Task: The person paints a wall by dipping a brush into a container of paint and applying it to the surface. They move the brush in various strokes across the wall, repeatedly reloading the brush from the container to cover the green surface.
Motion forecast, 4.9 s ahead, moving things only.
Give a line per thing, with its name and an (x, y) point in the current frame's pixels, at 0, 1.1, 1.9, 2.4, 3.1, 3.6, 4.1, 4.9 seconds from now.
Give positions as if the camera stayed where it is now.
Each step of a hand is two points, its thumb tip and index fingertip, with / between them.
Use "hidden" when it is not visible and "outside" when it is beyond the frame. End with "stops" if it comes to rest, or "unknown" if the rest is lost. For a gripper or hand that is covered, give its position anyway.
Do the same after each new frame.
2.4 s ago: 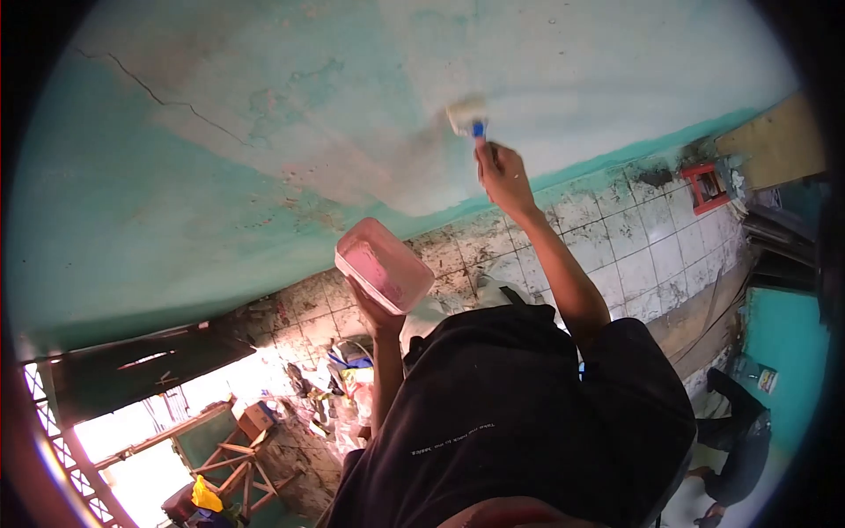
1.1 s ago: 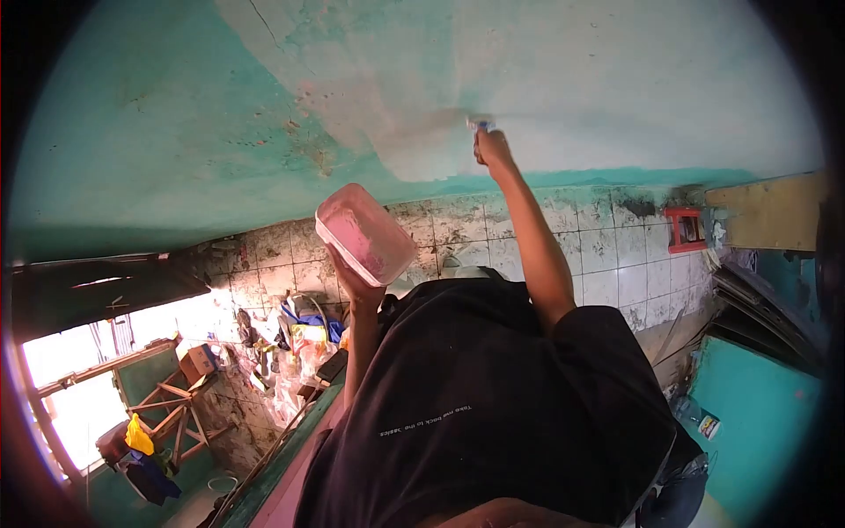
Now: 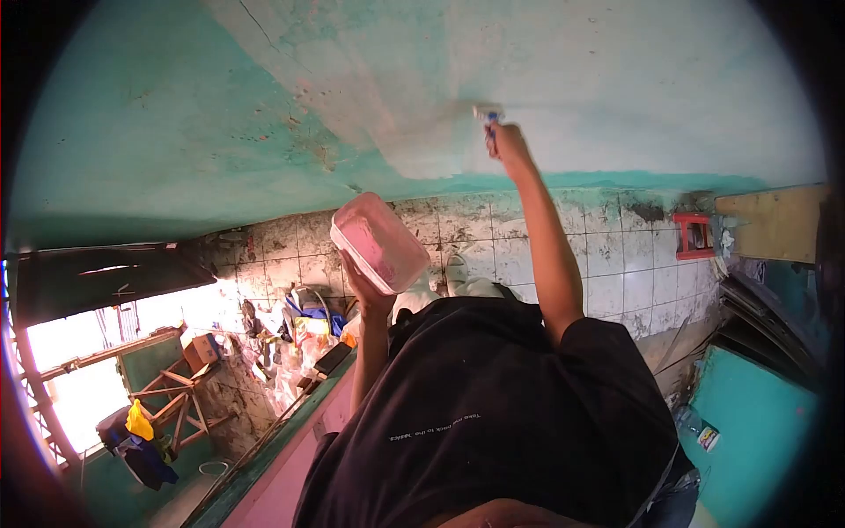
pink plastic paint container: (379, 243) (387, 235) (375, 241) (389, 239) (377, 233) (388, 221) (388, 219) (394, 214)
blue-handled paintbrush: (491, 119) (521, 32) (421, 219) (408, 252) (414, 244) (531, 103) (511, 106) outside
left hand: (340, 250)/(362, 227) (346, 243)/(372, 219) (328, 246)/(359, 218) (347, 246)/(364, 226) (339, 235)/(367, 215) (351, 229)/(372, 204) (346, 225)/(370, 201) (357, 215)/(382, 196)
right hand: (490, 116)/(484, 136) (520, 73)/(525, 34) (453, 225)/(425, 209) (432, 258)/(417, 253) (441, 254)/(418, 239) (537, 131)/(538, 101) (520, 115)/(518, 102) (564, 19)/outside

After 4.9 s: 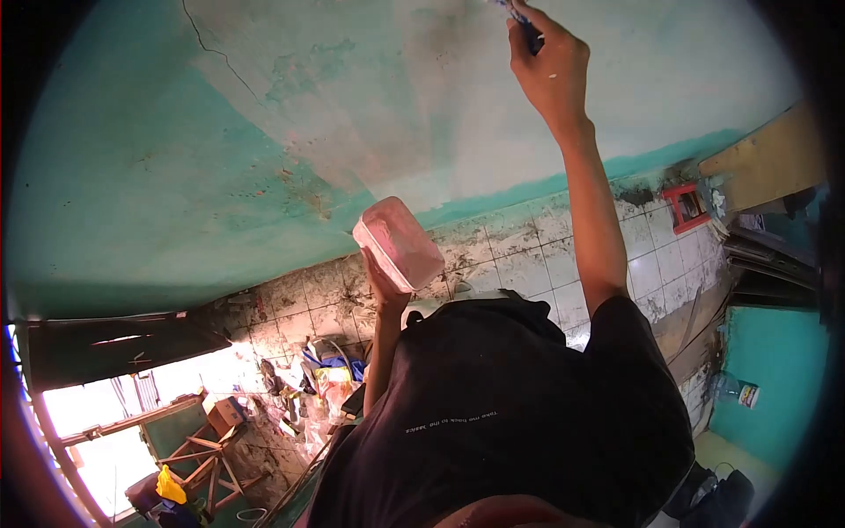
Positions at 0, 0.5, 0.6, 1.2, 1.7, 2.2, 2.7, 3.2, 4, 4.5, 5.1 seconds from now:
pink plastic paint container: (397, 244) (391, 251) (392, 249) (399, 245) (394, 242) (386, 262) (381, 320) (412, 332) (437, 302) (454, 247) (385, 229)
blue-handled paintbrush: (510, 8) (498, 24) outside outside (455, 161) (419, 250) (394, 313) (425, 336) (461, 297) (531, 214) outside
left hand: (363, 251)/(383, 230) (356, 256)/(375, 233) (374, 258)/(374, 235) (365, 252)/(380, 232) (358, 252)/(380, 227) (345, 283)/(360, 261) (353, 339)/(370, 310) (376, 345)/(398, 320) (405, 303)/(427, 283) (461, 260)/(432, 241) (350, 247)/(369, 219)
right hand: (510, 34)/(507, 16) (501, 52)/(502, 42) (512, 22)/(513, 4) outside (466, 171)/(460, 158) (441, 252)/(423, 236) (414, 313)/(401, 308) (443, 341)/(433, 333) (476, 299)/(466, 289) (543, 227)/(530, 212) (488, 31)/outside

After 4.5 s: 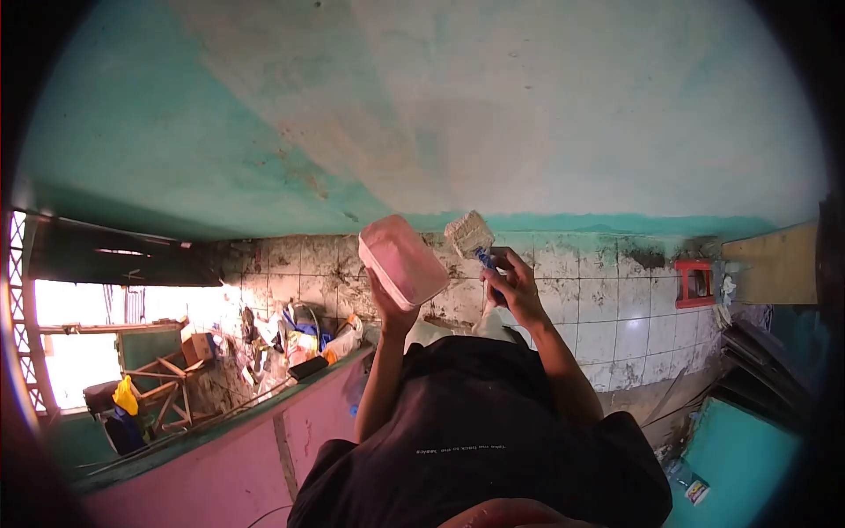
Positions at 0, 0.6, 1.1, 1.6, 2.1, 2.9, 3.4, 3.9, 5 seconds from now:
pink plastic paint container: (403, 263) (350, 228) (326, 245) (321, 251) (325, 250) (323, 253) (322, 255) hidden (329, 266)
blue-handled paintbrush: (482, 253) (410, 16) (420, 38) (435, 133) (444, 164) (442, 156) (445, 194) (443, 135) (445, 184)
left hand: (401, 277)/(390, 250) (314, 236)/(341, 215) (295, 249)/(321, 229) (287, 255)/(313, 236) (290, 254)/(316, 236) (290, 255)/(313, 239) (288, 262)/(309, 246) unknown
right hand: (488, 269)/(483, 251) (422, 67)/(413, 20) (413, 100)/(410, 76) (440, 147)/(440, 139) (443, 170)/(449, 160) (447, 163)/(448, 155) (449, 190)/(451, 178) (445, 157)/(445, 133) (447, 187)/(448, 179)

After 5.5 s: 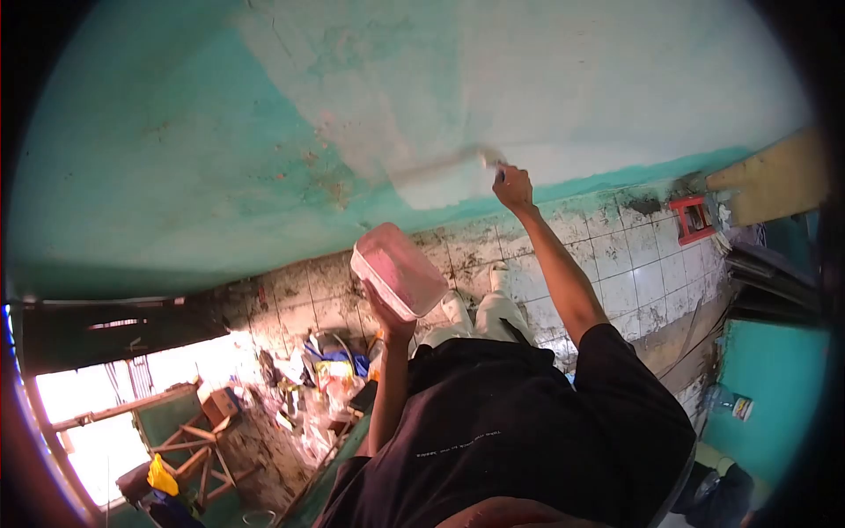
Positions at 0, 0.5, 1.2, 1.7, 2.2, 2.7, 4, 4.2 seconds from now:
pink plastic paint container: (399, 271) (405, 249) (396, 231) (405, 221) (400, 226) (386, 234) (411, 245) (408, 245)
blue-handled paintbrush: (496, 165) outside (528, 3) outside (555, 41) (527, 121) (518, 113) (530, 89)
left hand: (364, 284)/(379, 260) (368, 261)/(386, 237) (355, 247)/(374, 217) (361, 233)/(383, 208) (359, 238)/(378, 213) (347, 250)/(368, 220) (373, 254)/(395, 231) (370, 256)/(388, 231)
right hand: (501, 165)/(498, 153) (547, 27)/(546, 2) (529, 33)/(529, 3) outside (568, 52)/(567, 49) (531, 122)/(531, 107) (524, 122)/(521, 108) (537, 98)/(538, 97)

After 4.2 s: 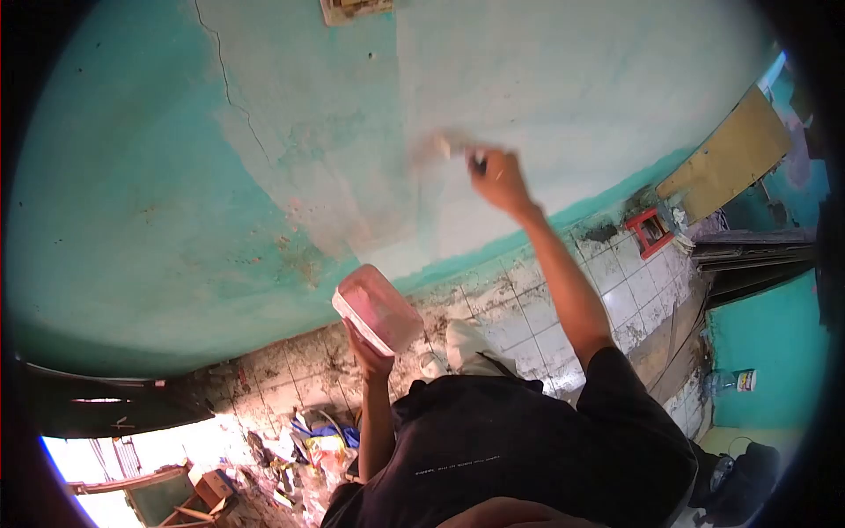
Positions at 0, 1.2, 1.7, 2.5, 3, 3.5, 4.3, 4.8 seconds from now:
pink plastic paint container: (378, 309) (361, 314) (416, 296) (507, 263) (536, 262) (529, 260) (475, 272) (417, 293)
blue-handled paintbrush: (465, 153) (411, 291) (460, 282) (564, 250) (579, 262) (588, 259) (564, 210) (538, 81)
left hand: (346, 322)/(359, 299) (323, 327)/(345, 301) (380, 308)/(392, 289) (480, 273)/(493, 252) (509, 269)/(503, 254) (508, 266)/(509, 250) (456, 293)/(457, 269) (387, 309)/(395, 285)
right hand: (472, 161)/(472, 159) (434, 293)/(406, 282) (483, 284)/(474, 275) (577, 255)/(569, 248) (593, 266)/(587, 262) (597, 264)/(588, 256) (576, 224)/(561, 208) (550, 110)/(547, 78)

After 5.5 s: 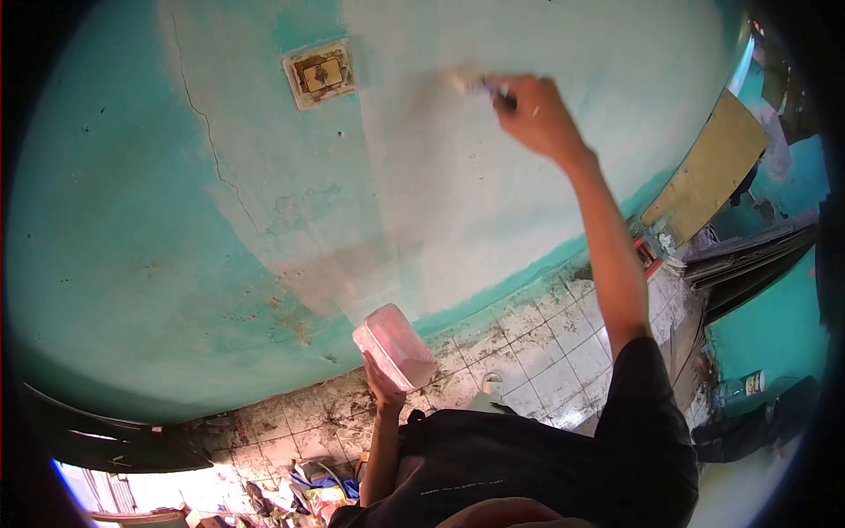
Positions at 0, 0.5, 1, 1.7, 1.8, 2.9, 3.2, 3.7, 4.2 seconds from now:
pink plastic paint container: (386, 351) (382, 354) (369, 364) (372, 365) (374, 365) (397, 346) (390, 348) (378, 356) (375, 364)
blue-handled paintbrush: (483, 86) (459, 197) (440, 194) (436, 208) (442, 236) outside (454, 228) (440, 110) (423, 78)
right hand: (498, 106)/(492, 98) (465, 201)/(463, 187) (446, 207)/(447, 188) (443, 223)/(441, 203) (450, 245)/(445, 228) (489, 40)/(489, 30) (457, 236)/(457, 223) (440, 136)/(441, 115) (435, 111)/(436, 104)

